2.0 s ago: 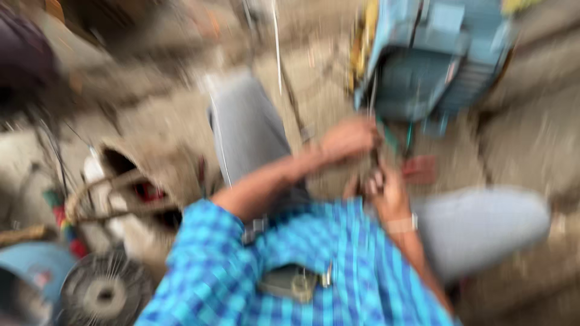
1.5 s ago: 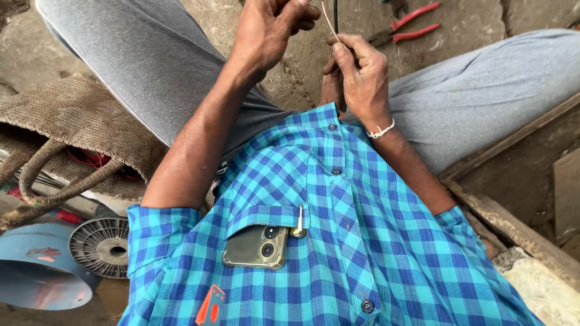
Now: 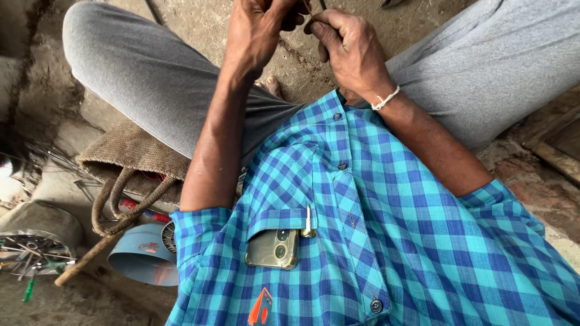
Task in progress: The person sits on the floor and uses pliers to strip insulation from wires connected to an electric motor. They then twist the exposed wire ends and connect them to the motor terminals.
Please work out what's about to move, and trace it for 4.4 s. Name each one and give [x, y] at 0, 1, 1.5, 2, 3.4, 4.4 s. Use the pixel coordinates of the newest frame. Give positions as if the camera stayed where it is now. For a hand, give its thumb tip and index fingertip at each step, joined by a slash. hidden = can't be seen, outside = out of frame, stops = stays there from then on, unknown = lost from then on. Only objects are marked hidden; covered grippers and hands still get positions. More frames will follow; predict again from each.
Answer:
black motor lead wire: [310, 7] outside outside outside hidden hidden
black motor lead wire: hidden outside outside outside [300, 28] [315, 27]
left hand: outside/[299, 6] outside outside outside [280, 16]/[277, 17] [304, 6]/[305, 14]
right hand: [310, 26]/[310, 29] outside outside [313, 2]/[299, 2] [323, 69]/[304, 57] [322, 58]/[323, 45]

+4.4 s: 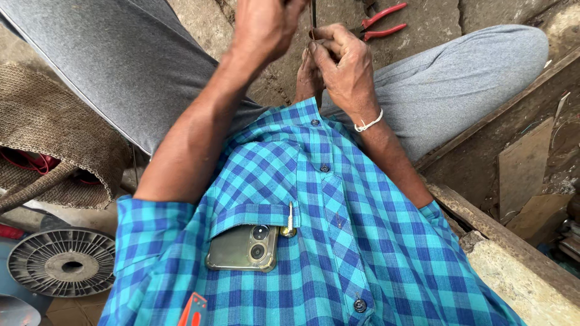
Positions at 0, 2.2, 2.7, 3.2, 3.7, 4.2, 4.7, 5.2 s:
black motor lead wire: [314, 14] hidden hidden hidden [313, 2] outside [299, 1] [291, 1]
left hand: outside/[297, 3] outside outside/[320, 1] outside/[311, 0] outside outside [293, 9]/outside outside

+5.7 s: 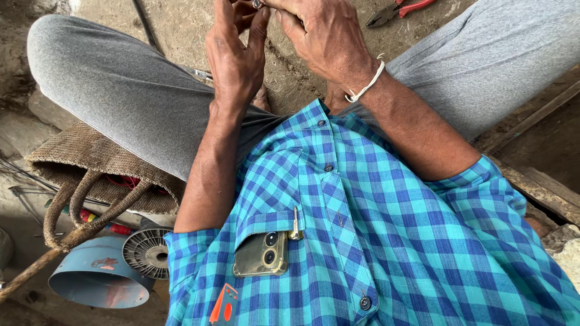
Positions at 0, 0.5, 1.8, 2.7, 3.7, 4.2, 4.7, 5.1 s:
red-handled pliers: [399, 8] [399, 8] [399, 8] [399, 8] [399, 8] [376, 21] [355, 32] [349, 61]
black motor lead wire: [269, 13] [262, 14] [269, 17] [269, 17] outside outside outside outside
small steel bolt: [256, 4] [270, 29] [264, 14] hidden hidden hidden outside outside
left hand: [262, 12]/outside [250, 2]/outside [249, 8]/[272, 26] [277, 36]/[269, 28] [239, 5]/[254, 26] outside outside outside
right hand: [277, 17]/[270, 1] [277, 27]/[271, 13] [291, 26]/[278, 9] [287, 26]/[276, 13] unknown

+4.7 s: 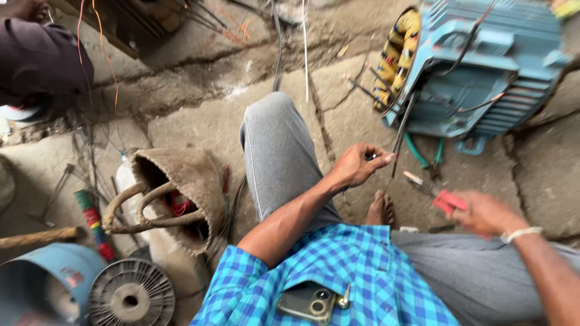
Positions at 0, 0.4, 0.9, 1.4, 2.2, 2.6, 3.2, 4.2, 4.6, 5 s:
red-handled pliers: [442, 197] [462, 203] [415, 219] [421, 214] [430, 206] [430, 206] [427, 196] [403, 192] [408, 200] [427, 207]
black motor lead wire: [403, 122] [403, 125] [405, 131] [405, 147] [413, 177] [413, 178] [404, 130] [397, 126] [395, 122] hidden
small steel bolt: [371, 156] [370, 157] hidden hidden hidden hidden hidden hidden hidden [354, 188]
left hand: [390, 159]/[383, 163] [391, 160]/[384, 163] [394, 165]/[387, 168] [392, 170]/[389, 172] [396, 177]/[388, 179] [399, 177]/[389, 180] [398, 171]/[397, 171] [404, 158]/[406, 168] [375, 145]/[378, 154] [369, 167]/[372, 165]
right hand: [447, 212]/[448, 194] [443, 218]/[445, 224] [397, 237]/[397, 233] [391, 235]/[393, 223] [387, 221]/[386, 212] [383, 220]/[392, 208] [385, 211]/[406, 197] [376, 202]/[375, 202] [383, 209]/[377, 208] [391, 216]/[382, 215]

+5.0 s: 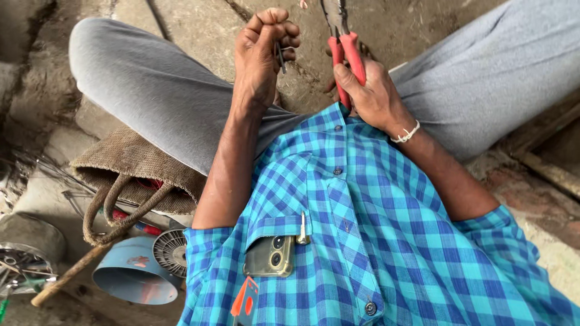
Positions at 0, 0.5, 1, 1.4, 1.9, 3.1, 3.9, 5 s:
red-handled pliers: [344, 43] [341, 45] [337, 42] [341, 37] [337, 39] [308, 44] stops
left hand: [281, 19]/[287, 12] [302, 7]/[306, 22] [285, 12]/[301, 6] [290, 17]/[295, 1] [285, 11]/[293, 12] [243, 0]/[258, 15] [242, 2]/[259, 21] outside/[257, 18]
right hand: [337, 68]/[338, 67] [333, 75]/[342, 48] [331, 75]/[352, 50] [336, 68]/[353, 50] [330, 80]/[349, 50] [317, 80]/[326, 58] [311, 86]/[324, 61] [311, 80]/[323, 59]

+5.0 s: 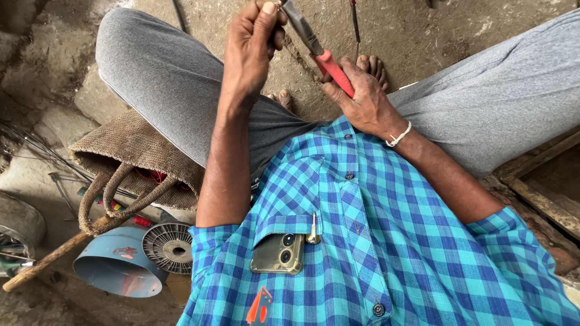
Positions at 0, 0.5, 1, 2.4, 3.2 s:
red-handled pliers: [324, 59] [328, 55] [328, 47] [328, 38] [300, 26]
left hand: [267, 6]/[282, 26] [276, 4]/[290, 25] [294, 6]/[285, 8] [288, 3]/[292, 8] [288, 10]/[300, 5]
right hand: [324, 90]/[336, 70] [328, 87]/[343, 66] [320, 75]/[329, 57] [320, 58]/[324, 65] [311, 35]/[318, 32]

